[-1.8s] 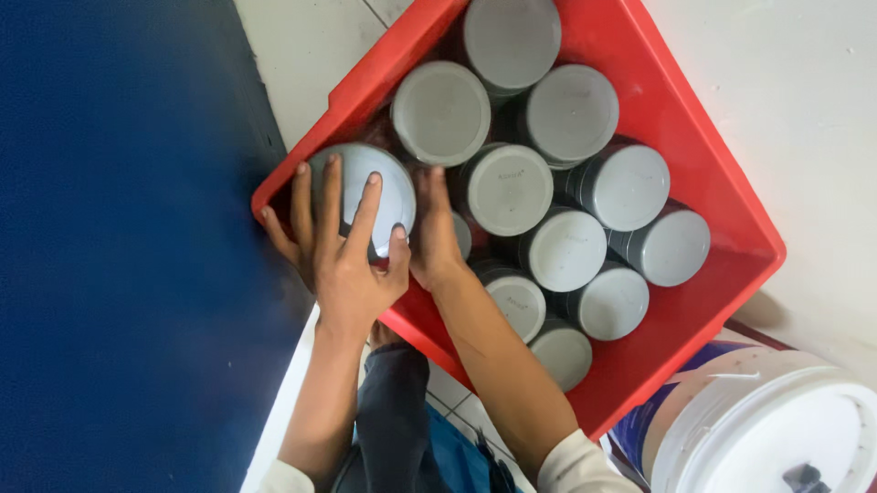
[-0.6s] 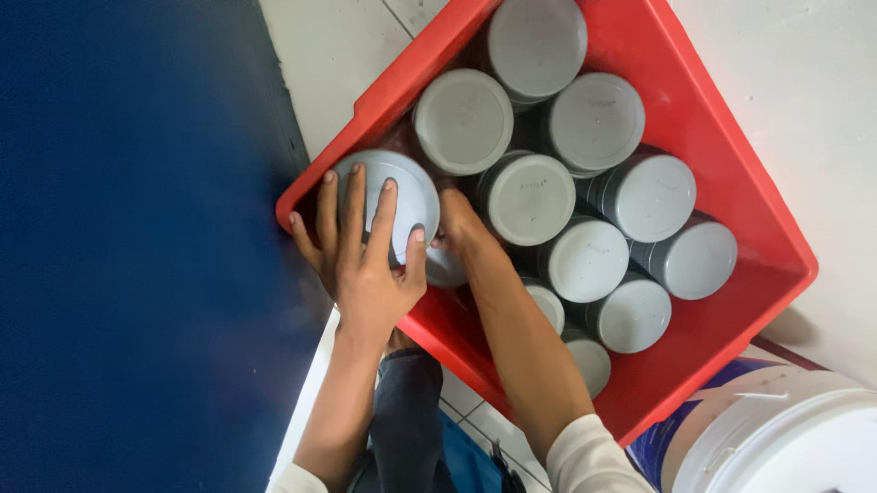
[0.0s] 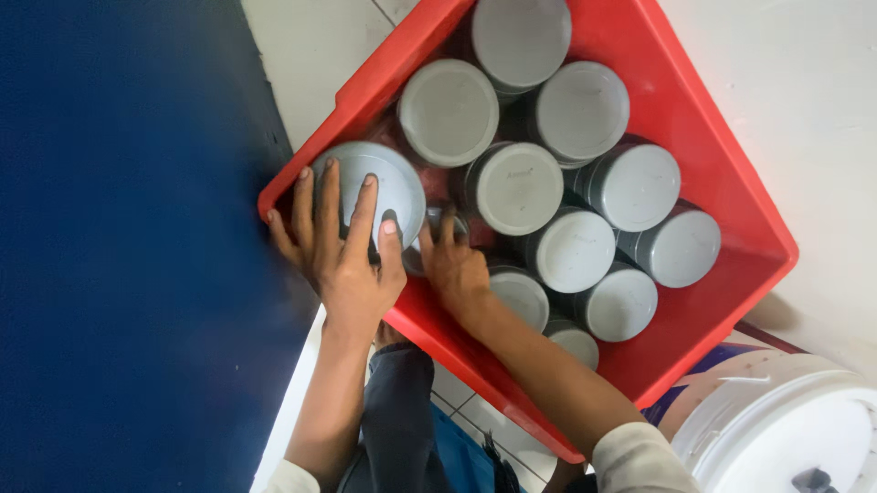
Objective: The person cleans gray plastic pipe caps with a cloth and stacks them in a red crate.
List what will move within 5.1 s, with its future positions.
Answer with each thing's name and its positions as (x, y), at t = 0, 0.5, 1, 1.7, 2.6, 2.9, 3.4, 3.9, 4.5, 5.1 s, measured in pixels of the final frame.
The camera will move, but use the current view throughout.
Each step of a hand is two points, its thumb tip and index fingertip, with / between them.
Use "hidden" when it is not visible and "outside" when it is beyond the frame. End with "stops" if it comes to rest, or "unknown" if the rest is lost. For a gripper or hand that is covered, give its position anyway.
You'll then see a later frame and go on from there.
stack of gray plastic pipe caps: (436, 242) (457, 277) (473, 107) (451, 103) hidden hidden hidden hidden hidden hidden
stack of gray plastic pipe caps: (518, 189) (518, 189) (518, 189) (516, 187) (470, 101) (460, 98) stops
stack of gray plastic pipe caps: hidden hidden hidden hidden hidden hidden (505, 181) (562, 201) (542, 7) outside
left hand: (389, 221)/(375, 178) (385, 225)/(368, 180) (378, 223)/(367, 177) (397, 214)/(371, 177) (401, 214)/(362, 179) stops
right hand: (436, 256)/(421, 219) (457, 334)/(465, 240) (459, 168)/(494, 69) (491, 242)/(525, 162) (439, 165)/(468, 86) (423, 158)/(460, 75) (469, 233)/(527, 182) (520, 252)/(585, 194) (523, 83)/(567, 35) (553, 154)/(618, 118)

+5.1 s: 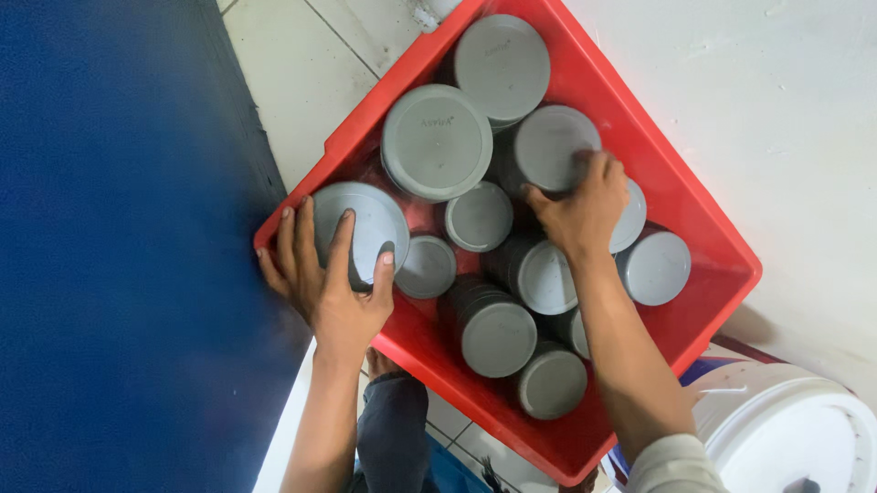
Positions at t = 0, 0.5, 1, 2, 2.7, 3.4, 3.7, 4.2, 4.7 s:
stack of gray plastic pipe caps: (556, 148) (528, 64) (516, 61) stops
stack of gray plastic pipe caps: (478, 216) (478, 216) (478, 216) (478, 216) (478, 216) (469, 219) (449, 260) (415, 274) (414, 274)
right hand: (525, 189)/(580, 156) (502, 126)/(552, 77) (547, 172)/(559, 162) (423, 326)/(441, 252) (431, 306)/(425, 256) (488, 258)/(466, 189) (453, 309)/(458, 216) (417, 327)/(426, 231) (475, 253)/(465, 203)

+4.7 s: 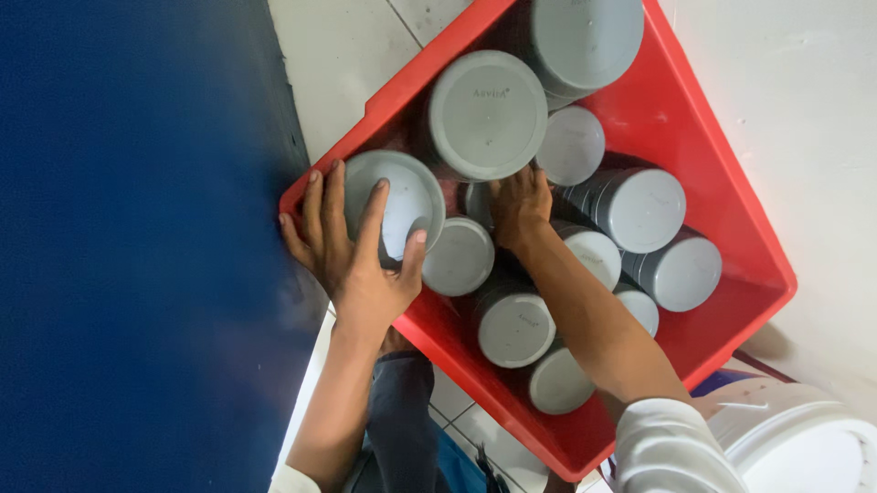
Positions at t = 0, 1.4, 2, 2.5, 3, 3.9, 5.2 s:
stack of gray plastic pipe caps: (492, 201) (451, 269) (455, 271) (455, 271) (455, 271) hidden hidden
stack of gray plastic pipe caps: (569, 145) (569, 145) (569, 145) (569, 145) (534, 165) (462, 276) (484, 312)
left hand: (421, 228)/(389, 187) (418, 227)/(389, 189) (419, 226)/(388, 186) (416, 230)/(387, 188) (421, 231)/(391, 190) (405, 228)/(386, 185) (424, 282)/(365, 188)
right hand: (499, 237)/(494, 184) (431, 319)/(454, 227) (481, 186)/(461, 220) (506, 185)/(506, 186) (524, 180)/(564, 134) (433, 333)/(467, 247) (516, 233)/(520, 182)

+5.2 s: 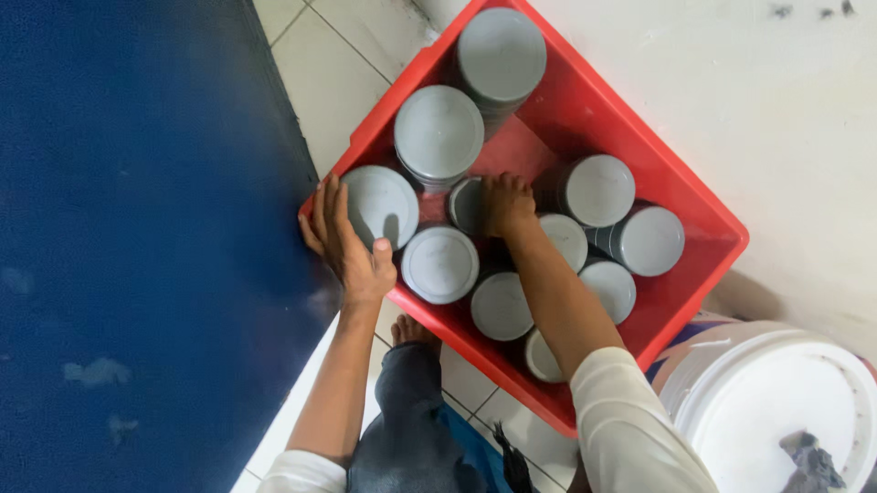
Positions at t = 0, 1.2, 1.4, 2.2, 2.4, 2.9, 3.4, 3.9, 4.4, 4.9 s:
stack of gray plastic pipe caps: (476, 205) (431, 275) (434, 272) (443, 268) stops
stack of gray plastic pipe caps: (556, 245) (556, 245) (556, 245) (537, 228) (493, 195) (477, 198) (479, 203) (479, 204) (479, 204) hidden
stack of gray plastic pipe caps: (599, 190) (599, 190) (599, 190) (599, 190) (599, 190) (599, 190) (599, 190) (599, 191) (524, 187) (478, 210)
right hand: (494, 227)/(492, 185) (450, 287)/(464, 233) (453, 272)/(468, 228) (503, 259)/(553, 220) (498, 232)/(506, 173) (476, 228)/(483, 181) (494, 220)/(495, 204) (571, 195)/(625, 195) (506, 222)/(549, 170) (490, 246)/(489, 192)

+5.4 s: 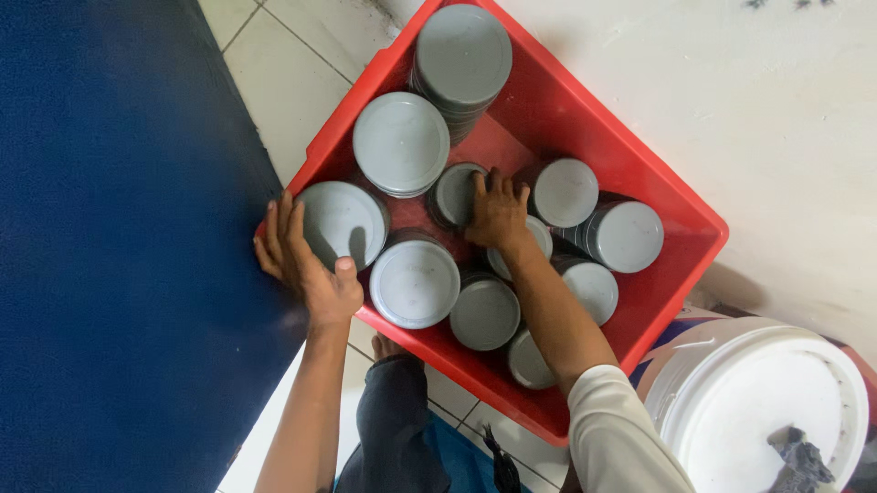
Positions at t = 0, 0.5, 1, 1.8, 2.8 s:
stack of gray plastic pipe caps: (465, 196) (461, 188) (459, 198) (452, 210) (453, 209)
right hand: (472, 232)/(477, 178) (461, 211)/(466, 174) (461, 228)/(467, 175) (443, 175)/(462, 173) (465, 196)/(468, 191)

